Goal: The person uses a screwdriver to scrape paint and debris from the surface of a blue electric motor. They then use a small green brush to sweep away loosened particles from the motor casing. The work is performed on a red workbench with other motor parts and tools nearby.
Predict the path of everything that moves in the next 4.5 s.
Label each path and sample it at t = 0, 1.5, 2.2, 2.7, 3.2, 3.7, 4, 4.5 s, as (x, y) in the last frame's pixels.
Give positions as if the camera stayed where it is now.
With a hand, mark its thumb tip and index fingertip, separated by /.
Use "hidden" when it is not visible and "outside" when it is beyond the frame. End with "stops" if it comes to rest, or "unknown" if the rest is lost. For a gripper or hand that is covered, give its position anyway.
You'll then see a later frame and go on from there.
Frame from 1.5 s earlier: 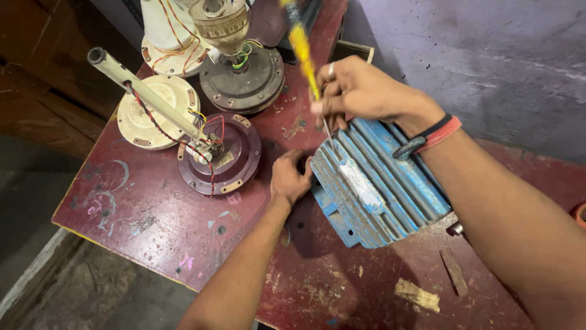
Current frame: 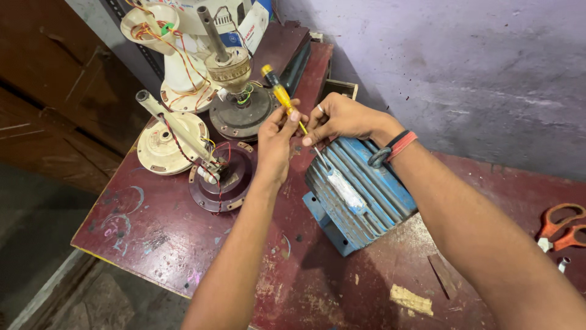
yellow and black screwdriver: (292, 112) (291, 113) (294, 114) (285, 116) (291, 123) (287, 122) (296, 101) (265, 120)
left hand: (297, 115)/(299, 103) (295, 111)/(298, 109) (296, 111)/(298, 111) (291, 111)/(294, 110) (295, 115)/(296, 112) (294, 129)/(291, 120) (302, 97)/(297, 97) (268, 115)/(267, 114)
right hand: (306, 144)/(313, 141) (312, 107)/(318, 113) (311, 105)/(318, 112) (313, 104)/(319, 112) (314, 102)/(319, 110) (313, 114)/(316, 116) (312, 143)/(306, 134) (315, 122)/(312, 124)

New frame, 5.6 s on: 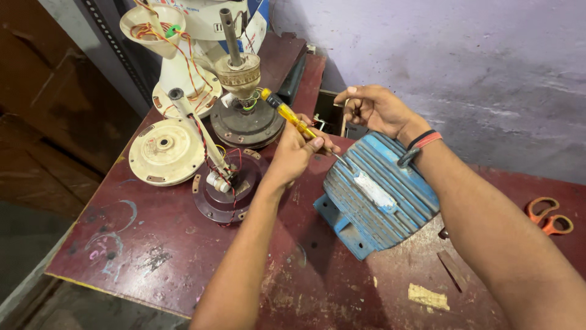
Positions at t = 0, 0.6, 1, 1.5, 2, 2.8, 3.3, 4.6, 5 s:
left hand: (320, 137)/(311, 121) (322, 139)/(317, 121) (324, 141)/(317, 125) (319, 141)/(310, 127) (319, 143)/(310, 130) (319, 139)/(310, 126) (324, 138)/(317, 125) (330, 138)/(331, 141) (329, 138)/(330, 139)

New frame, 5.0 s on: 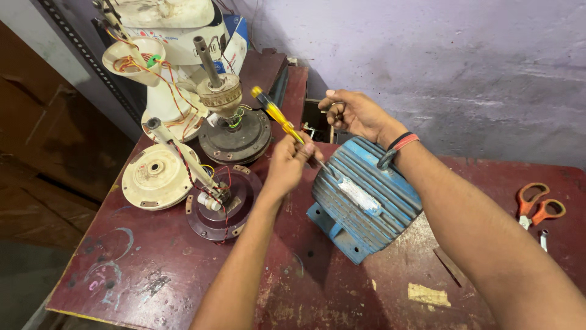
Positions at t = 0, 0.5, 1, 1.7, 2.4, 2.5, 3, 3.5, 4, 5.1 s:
yellow and black screwdriver: (289, 129) (295, 128) (286, 135) (288, 138) (288, 134) (288, 134) (284, 133) (288, 141) (286, 138) (443, 296)
left hand: (312, 145)/(313, 145) (315, 145)/(314, 146) (310, 147)/(310, 148) (313, 149)/(312, 150) (313, 149)/(311, 150) (313, 149)/(312, 150) (311, 148)/(310, 149) (317, 152)/(314, 153) (313, 151)/(311, 151) (410, 295)/(423, 282)
right hand: (330, 93)/(324, 106) (330, 95)/(324, 107) (331, 93)/(325, 106) (331, 94)/(325, 108) (332, 95)/(326, 108) (332, 94)/(325, 107) (331, 93)/(325, 106) (331, 92)/(326, 106) (332, 93)/(326, 106) (438, 301)/(435, 284)

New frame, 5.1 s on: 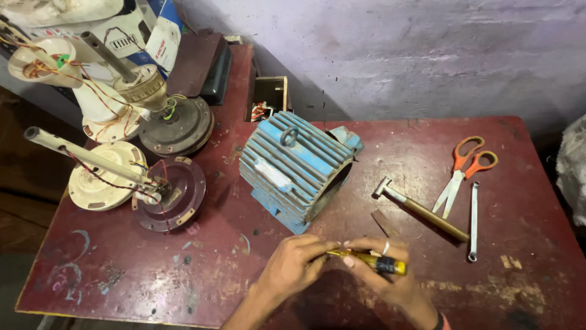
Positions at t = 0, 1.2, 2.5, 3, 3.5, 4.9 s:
yellow and black screwdriver: (353, 256) (386, 235) (319, 211) (258, 212) (262, 202) (316, 196)
blue finned electric motor casing: (295, 168) (291, 170) (300, 164) (275, 143) (277, 143) (294, 166)
left hand: (324, 259)/(335, 245) (243, 130)/(262, 136) (296, 126)/(280, 125) (236, 82)/(241, 95) (242, 88)/(251, 102) (238, 140)/(245, 144)
right hand: (348, 261)/(347, 246) (376, 211)/(378, 224) (297, 211)/(302, 203) (238, 215)/(260, 156) (248, 201)/(259, 179) (294, 181)/(309, 182)

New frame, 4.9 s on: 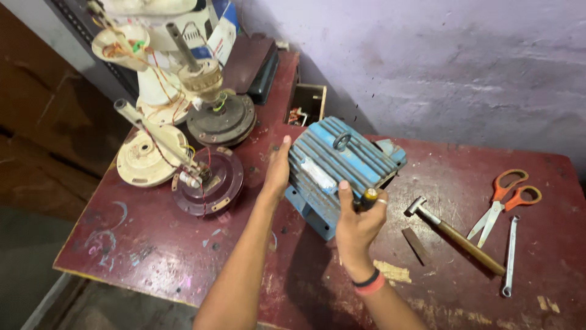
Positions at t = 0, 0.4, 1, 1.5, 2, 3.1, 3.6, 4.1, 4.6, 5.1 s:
yellow and black screwdriver: (365, 204) (374, 206) (411, 178) (492, 206) (471, 181) (456, 188) (467, 184) (465, 188) (464, 190) (445, 186)
left hand: (287, 140)/(289, 146) (289, 147)/(300, 160) (281, 177)/(297, 176) (323, 132)/(322, 124) stops
right hand: (346, 185)/(358, 188) (352, 191)/(363, 196) (389, 170)/(395, 170) (539, 193)/(507, 205) (490, 157)/(487, 166) (421, 181)/(439, 185) (425, 181)/(441, 185) (432, 184)/(448, 188) (424, 184)/(441, 188) (413, 183)/(430, 189)

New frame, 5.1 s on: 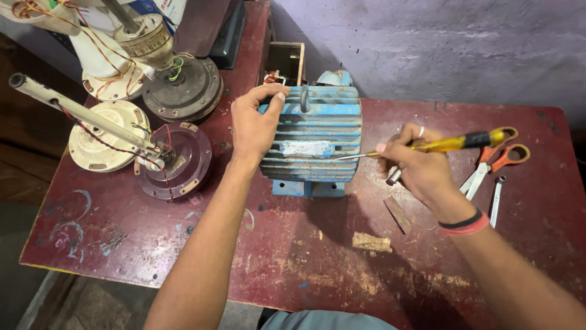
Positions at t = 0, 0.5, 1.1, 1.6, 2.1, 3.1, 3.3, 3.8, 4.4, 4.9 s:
yellow and black screwdriver: (421, 148) (436, 147) (434, 150) (434, 148) (424, 149) (385, 237) (375, 241) (375, 248) stops
small brown and green strip (brush): (397, 215) (397, 215) (397, 215) (397, 215) (397, 215) (397, 215) (397, 215) (392, 209) (383, 188) (346, 157)
right hand: (388, 146)/(405, 152) (397, 145)/(415, 153) (396, 145)/(416, 155) (394, 144)/(415, 154) (394, 144)/(413, 153) (377, 241)/(382, 230) (366, 244)/(369, 231) (380, 224)/(390, 215) (394, 193)/(392, 184) (365, 165)/(355, 156)

